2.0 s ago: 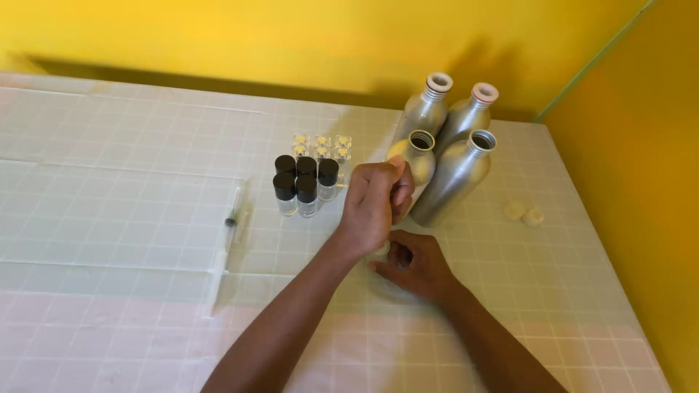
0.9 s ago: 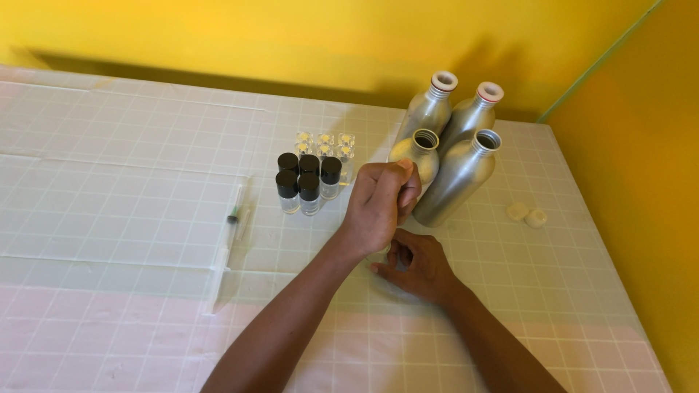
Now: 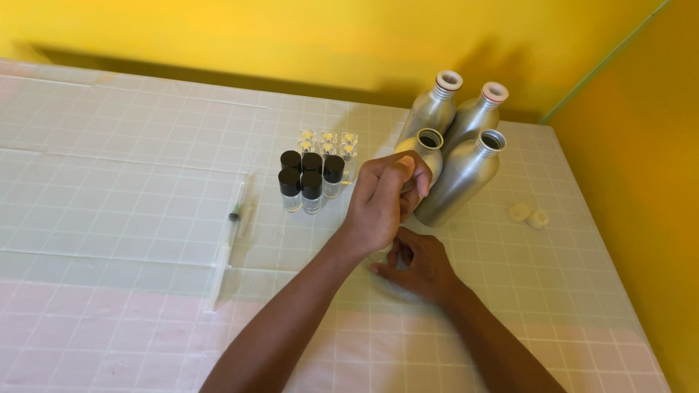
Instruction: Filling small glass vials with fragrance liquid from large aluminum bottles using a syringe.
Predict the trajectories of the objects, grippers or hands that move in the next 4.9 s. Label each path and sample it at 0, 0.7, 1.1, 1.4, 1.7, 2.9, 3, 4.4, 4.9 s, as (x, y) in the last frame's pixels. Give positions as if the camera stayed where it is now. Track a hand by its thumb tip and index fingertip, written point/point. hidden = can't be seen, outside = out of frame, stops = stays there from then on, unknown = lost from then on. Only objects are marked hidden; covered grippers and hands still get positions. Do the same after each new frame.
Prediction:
clear plastic syringe with green needle hub: (405, 188) (406, 186) (407, 184) (406, 180) (393, 174) (452, 87) stops
left hand: (406, 157)/(425, 193) (408, 165)/(434, 184) (408, 171)/(437, 178) (404, 160)/(433, 170) (388, 160)/(405, 150) (458, 67)/(474, 70) (459, 71)/(473, 72) (452, 67)/(463, 64) (451, 66)/(462, 59)
right hand: (375, 270)/(393, 256) (378, 266)/(392, 260) (378, 266)/(392, 259) (377, 266)/(390, 257) (380, 267)/(384, 244) (381, 265)/(382, 236) stops

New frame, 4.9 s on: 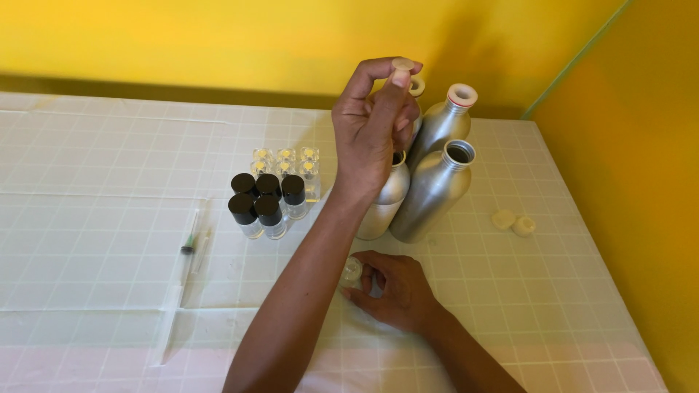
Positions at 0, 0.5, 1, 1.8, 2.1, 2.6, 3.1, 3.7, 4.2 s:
clear plastic syringe with green needle hub: (400, 105) (393, 103) (391, 96) (387, 93) (386, 93) (386, 96) (389, 96) (367, 97) (220, 224)
left hand: (401, 80)/(414, 71) (391, 79)/(403, 69) (381, 74)/(402, 59) (377, 69)/(405, 48) (373, 68)/(406, 49) (380, 68)/(407, 54) (382, 70)/(408, 54) (341, 54)/(371, 26) (118, 212)/(251, 240)

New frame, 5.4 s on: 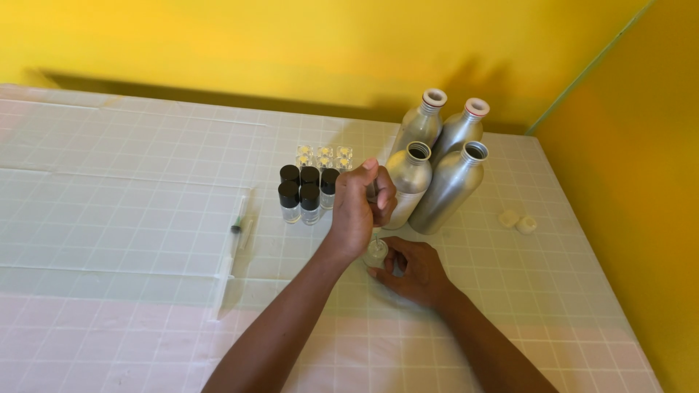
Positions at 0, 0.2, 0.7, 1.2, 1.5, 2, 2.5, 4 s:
clear plastic syringe with green needle hub: (372, 193) (375, 194) (372, 194) (376, 197) (379, 199) stops
left hand: (368, 160)/(383, 205) (372, 161)/(385, 209) (368, 161)/(381, 207) (375, 163)/(385, 210) (380, 163)/(386, 212) stops

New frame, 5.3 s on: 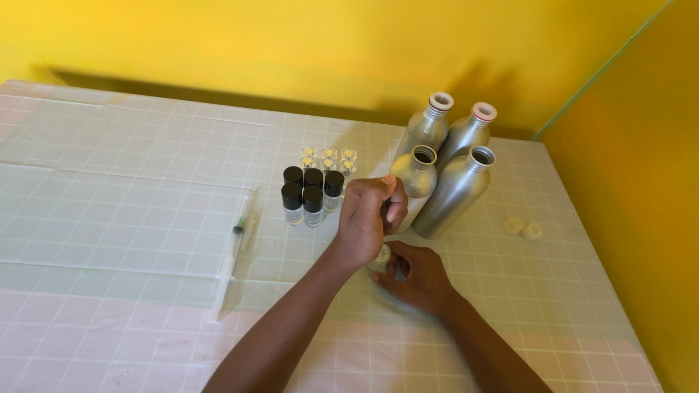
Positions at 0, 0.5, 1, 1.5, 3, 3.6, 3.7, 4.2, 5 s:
clear plastic syringe with green needle hub: (387, 207) (387, 208) (387, 208) (388, 207) (389, 205) (388, 204) (387, 203) (382, 198) (381, 194)
left hand: (391, 173)/(391, 221) (391, 174)/(391, 223) (393, 175)/(393, 222) (392, 174)/(395, 219) (393, 185)/(410, 204) (390, 179)/(407, 202) (387, 171)/(406, 199) (372, 165)/(403, 194) (379, 185)/(391, 184)

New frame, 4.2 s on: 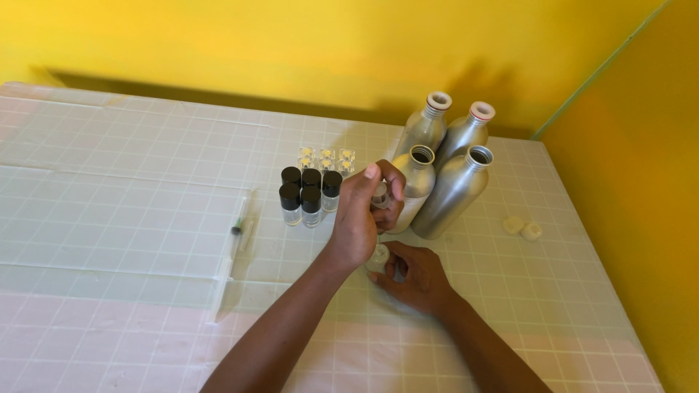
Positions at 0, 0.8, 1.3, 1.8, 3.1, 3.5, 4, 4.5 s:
clear plastic syringe with green needle hub: (380, 199) (379, 194) (373, 190) (374, 193) (370, 187) (364, 172) (463, 83) (517, 87)
left hand: (370, 165)/(401, 195) (377, 185)/(390, 184) (367, 162)/(388, 169) (367, 172)/(386, 179) (357, 175)/(371, 166) (344, 147)/(364, 142) (447, 69)/(453, 50) (513, 75)/(528, 66)
right hand: (376, 277)/(377, 256) (375, 278)/(376, 256) (373, 277)/(376, 254) (373, 277)/(377, 256) (377, 278)/(378, 254) (379, 279)/(379, 251) (391, 279)/(391, 245) (391, 287)/(404, 277)

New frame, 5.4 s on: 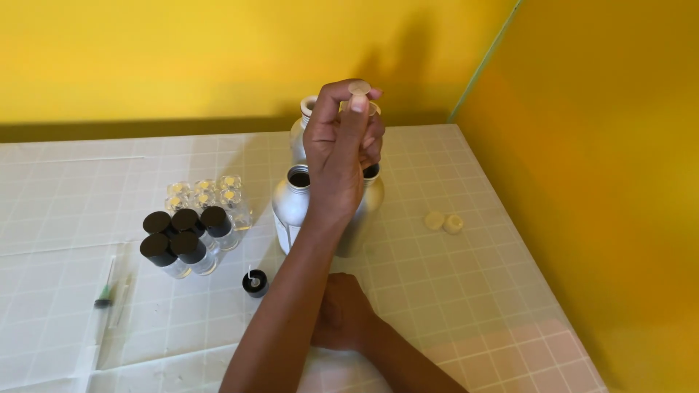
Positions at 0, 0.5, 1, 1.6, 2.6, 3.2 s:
clear plastic syringe with green needle hub: (364, 118) (362, 121) (354, 121) (349, 118) (350, 117) (266, 100)
left hand: (361, 104)/(370, 96) (357, 100)/(371, 90) (341, 96)/(365, 82) (330, 94)/(359, 77) (330, 97)/(364, 76) (232, 93)/(248, 37)
right hand: (298, 329)/(309, 309) (299, 329)/(318, 318) (299, 333)/(313, 316) (300, 334)/(318, 318) (299, 332)/(316, 315) (296, 325)/(294, 295)

